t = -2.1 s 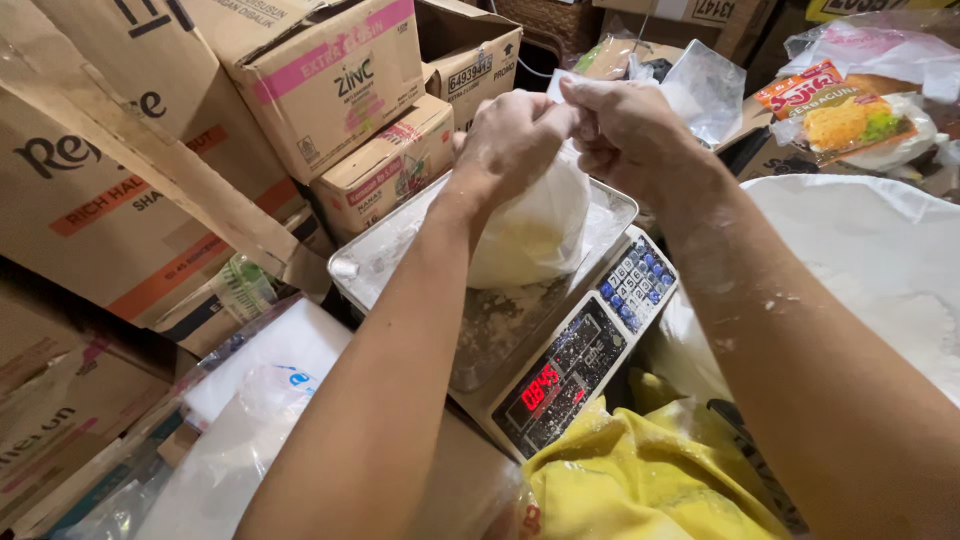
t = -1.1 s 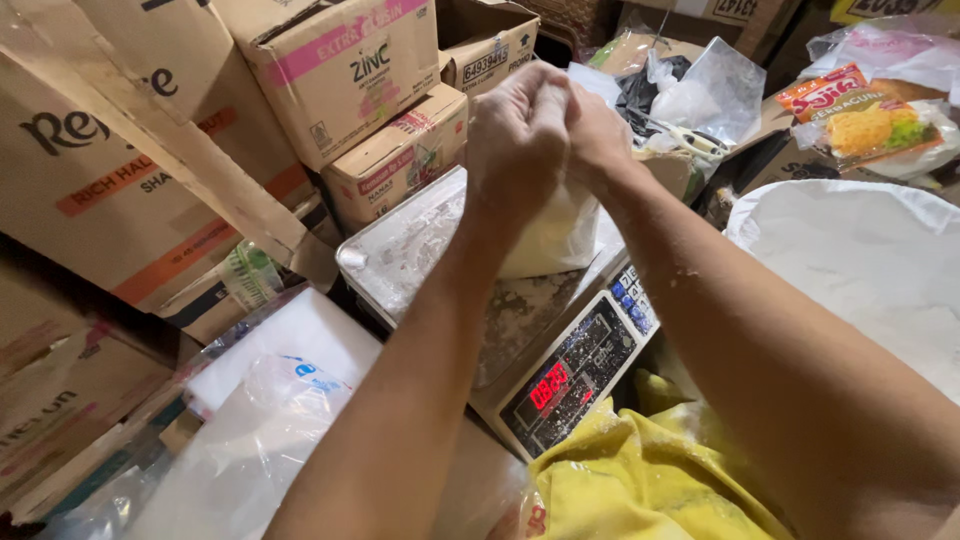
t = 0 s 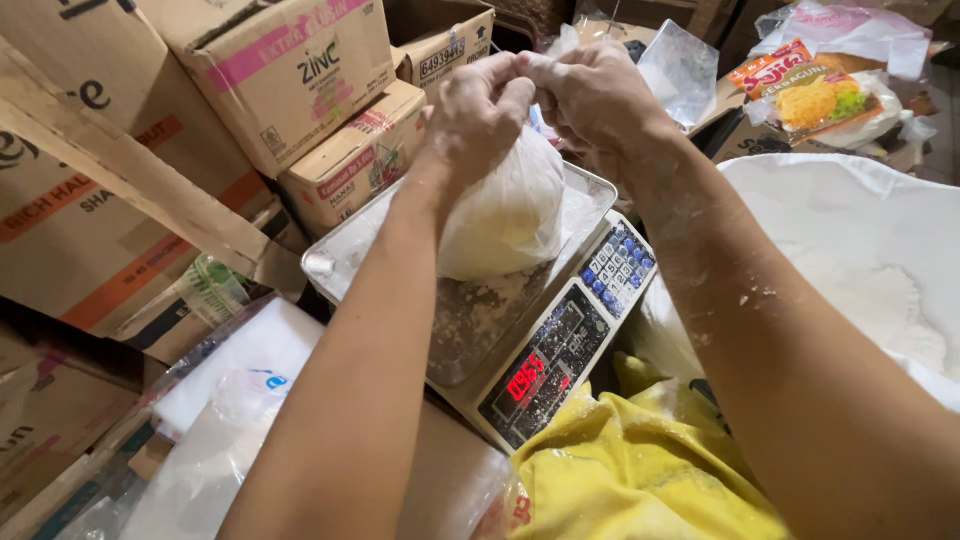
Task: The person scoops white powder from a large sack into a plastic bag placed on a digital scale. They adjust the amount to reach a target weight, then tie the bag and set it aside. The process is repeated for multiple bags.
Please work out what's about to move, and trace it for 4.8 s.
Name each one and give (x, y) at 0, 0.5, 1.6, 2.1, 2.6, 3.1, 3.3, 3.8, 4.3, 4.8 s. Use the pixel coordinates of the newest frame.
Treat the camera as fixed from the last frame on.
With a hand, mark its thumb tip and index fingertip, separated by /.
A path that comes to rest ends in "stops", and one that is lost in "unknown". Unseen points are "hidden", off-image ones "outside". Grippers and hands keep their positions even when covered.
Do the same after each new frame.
knotted plastic bag of white powder: (504, 213) (514, 223) (642, 200) outside outside outside outside hidden hidden hidden
left hand: (520, 85)/(535, 94) (517, 117)/(522, 126) (484, 206)/(524, 229) (886, 441)/(896, 455) outside outside outside outside outside (835, 365)/(838, 361)
right hand: (527, 59)/(538, 103) (533, 52)/(566, 88) (699, 71)/(710, 79) outside outside outside outside outside outside (857, 408)/(845, 395)

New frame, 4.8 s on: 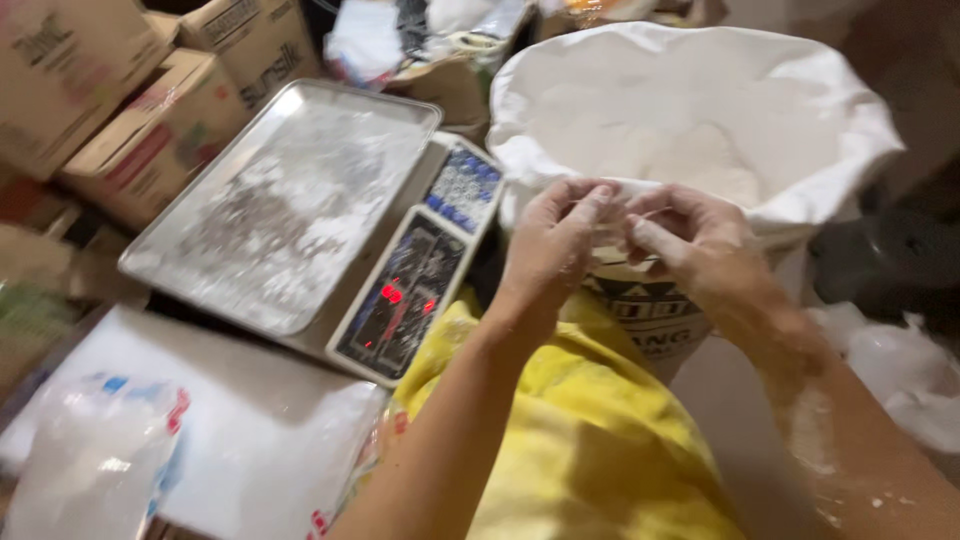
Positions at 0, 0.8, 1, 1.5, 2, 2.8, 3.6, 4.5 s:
clear open plastic bag: hidden hidden hidden hidden hidden (221, 224) (541, 126) (488, 150)
pack of clear plastic bags: (90, 457) outside outside outside outside outside (155, 424) (155, 424)
left hand: (602, 195)/(614, 193) (106, 422)/(43, 421) (66, 446)/(1, 455) (73, 429)/outside (85, 442)/(52, 399) (163, 384)/(140, 359) (464, 159)/(449, 180) (528, 163)/(524, 178)
right hand: (632, 228)/(624, 221) (143, 377)/(114, 381) (100, 401)/(97, 396) (93, 419)/(114, 413) (125, 432)/(119, 413) (285, 88)/(297, 62) (723, 77)/(724, 69) (502, 159)/(518, 133)

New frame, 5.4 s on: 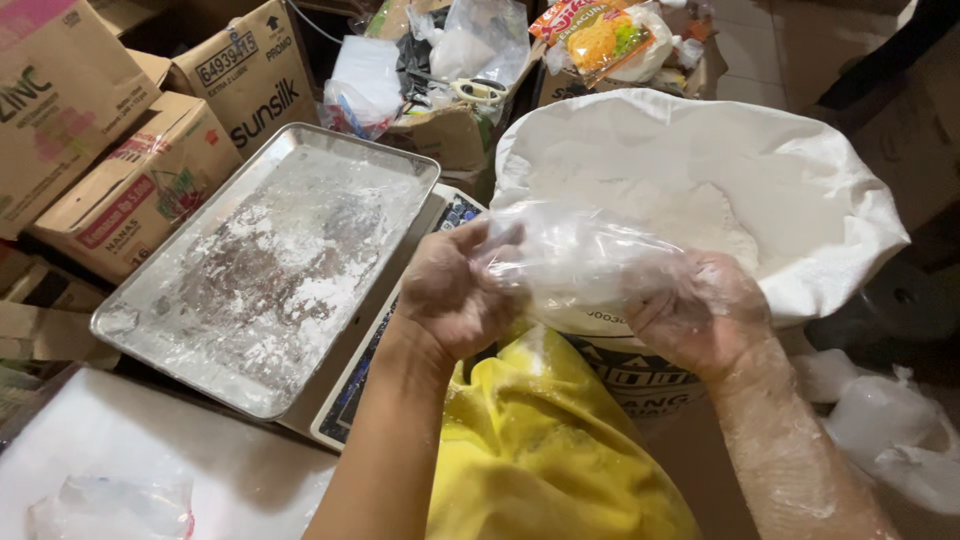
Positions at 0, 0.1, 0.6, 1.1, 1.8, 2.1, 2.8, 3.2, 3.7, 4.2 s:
clear open plastic bag: (578, 262) (586, 272) (563, 240) (469, 182) (537, 243) (546, 229) (554, 237) (540, 220) (548, 239) (550, 236)
translucent plastic scoop: (713, 222) (713, 222) (713, 222) (713, 222) (713, 222) (652, 240) (663, 267) (672, 277) (686, 177) (688, 122)
left hand: (484, 220)/(512, 228) (487, 203)/(489, 242) (523, 264)/(495, 239) (461, 222)/(495, 231) (462, 245)/(472, 197) (473, 242)/(489, 195) (479, 231)/(495, 201) (520, 214)/(476, 152) (540, 189)/(535, 195) (636, 128)/(650, 121)
right hand: (668, 241)/(659, 237) (666, 229)/(664, 229) (678, 149)/(639, 130) (556, 271)/(569, 164) (599, 290)/(572, 285) (668, 276)/(661, 209) (679, 291)/(670, 244) (695, 255)/(693, 245) (739, 145)/(723, 162) (642, 122)/(679, 96)

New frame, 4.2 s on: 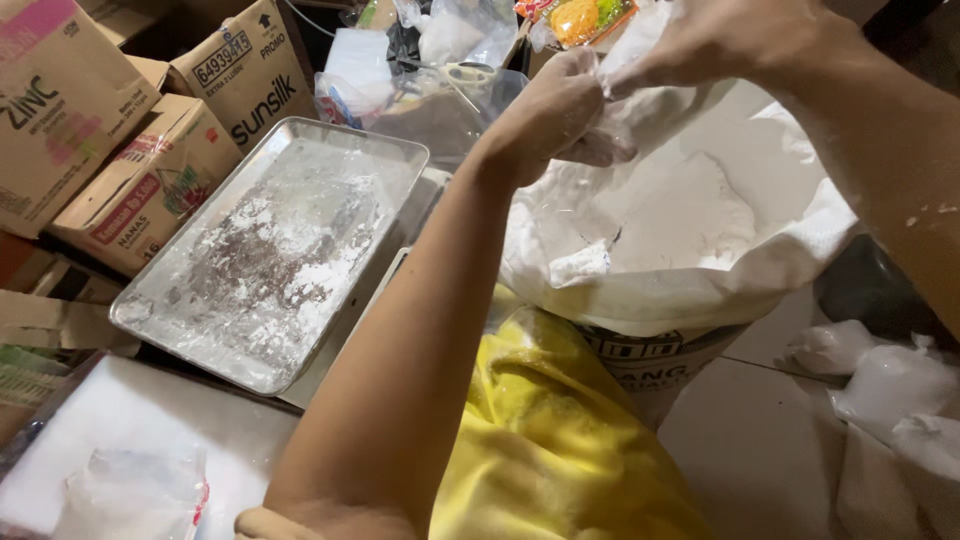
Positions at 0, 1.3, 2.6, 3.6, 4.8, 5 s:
clear open plastic bag: (533, 202) (459, 241) (475, 217) (485, 222) (512, 226) (509, 232)
translucent plastic scoop: (653, 75) (653, 81) (568, 193) (579, 230) (627, 98) (600, 91)
left hand: (608, 87)/(624, 80) (439, 166)/(435, 83) (457, 157)/(457, 69) (459, 156)/(459, 70) (522, 99)/(539, 90) (520, 102)/(547, 84)
right hand: (620, 82)/(659, 54) (657, 59)/(744, 16) (588, 217)/(596, 183) (601, 226)/(598, 223) (640, 59)/(661, 76) (558, 103)/(617, 41)

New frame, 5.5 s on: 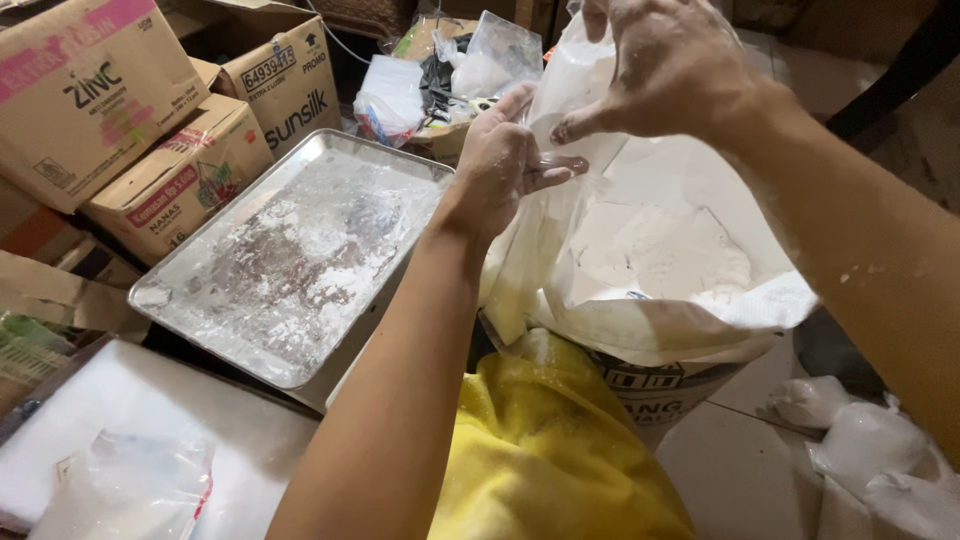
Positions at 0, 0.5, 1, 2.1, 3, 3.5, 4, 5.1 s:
translucent plastic scoop: (578, 90) (623, 138) (651, 167) (592, 266) (696, 150) (584, 106) (605, 84) (644, 256)
left hand: (532, 154)/(542, 84) (517, 160)/(523, 90) (496, 164)/(497, 92) (496, 171)/(499, 98) (539, 141)/(559, 107) (542, 152)/(554, 107) (527, 164)/(528, 102) (498, 127)/(510, 51)

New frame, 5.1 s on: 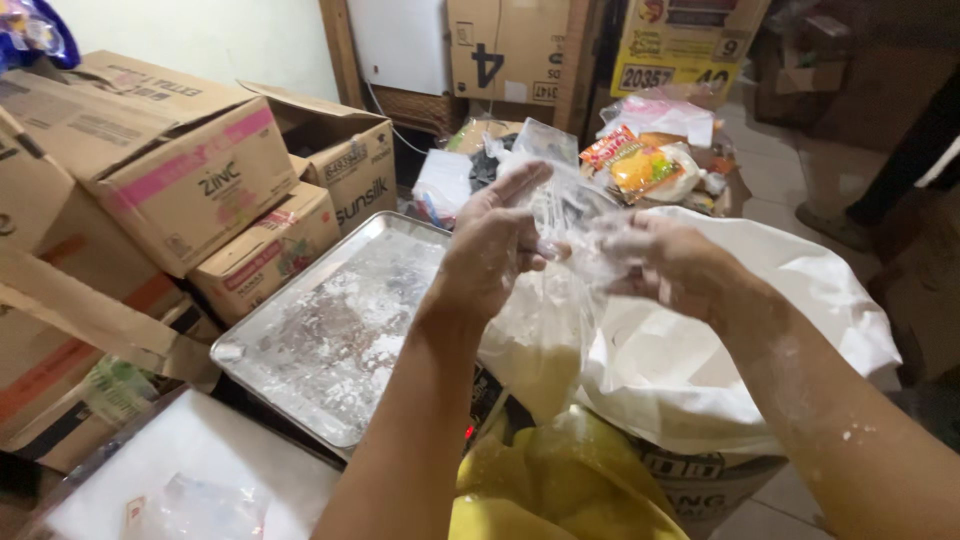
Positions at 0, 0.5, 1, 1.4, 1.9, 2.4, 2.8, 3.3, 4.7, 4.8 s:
clear open plastic bag: (540, 322) (402, 210) (362, 263) (352, 263) (368, 279) (339, 247) stops
translucent plastic scoop: (667, 348) (667, 348) (667, 348) (667, 348) (667, 348) (667, 348) (676, 340) (665, 284) (682, 311) (675, 320)
left hand: (528, 229)/(540, 167) (302, 98)/(315, 12) (269, 189)/(285, 136) (253, 170)/(258, 148) (369, 148)/(370, 135) (639, 247)/(639, 233) (643, 312)/(661, 305) (616, 352)/(586, 332) (596, 278)/(572, 250) (595, 282)/(570, 254)
right hand: (606, 237)/(592, 226) (462, 49)/(447, 47) (392, 135)/(385, 137) (422, 183)/(412, 202) (461, 242)/(460, 243) (675, 250)/(665, 247) (682, 331)/(694, 307) (651, 332)/(679, 263) (710, 293)/(721, 278) (704, 306)/(716, 288)

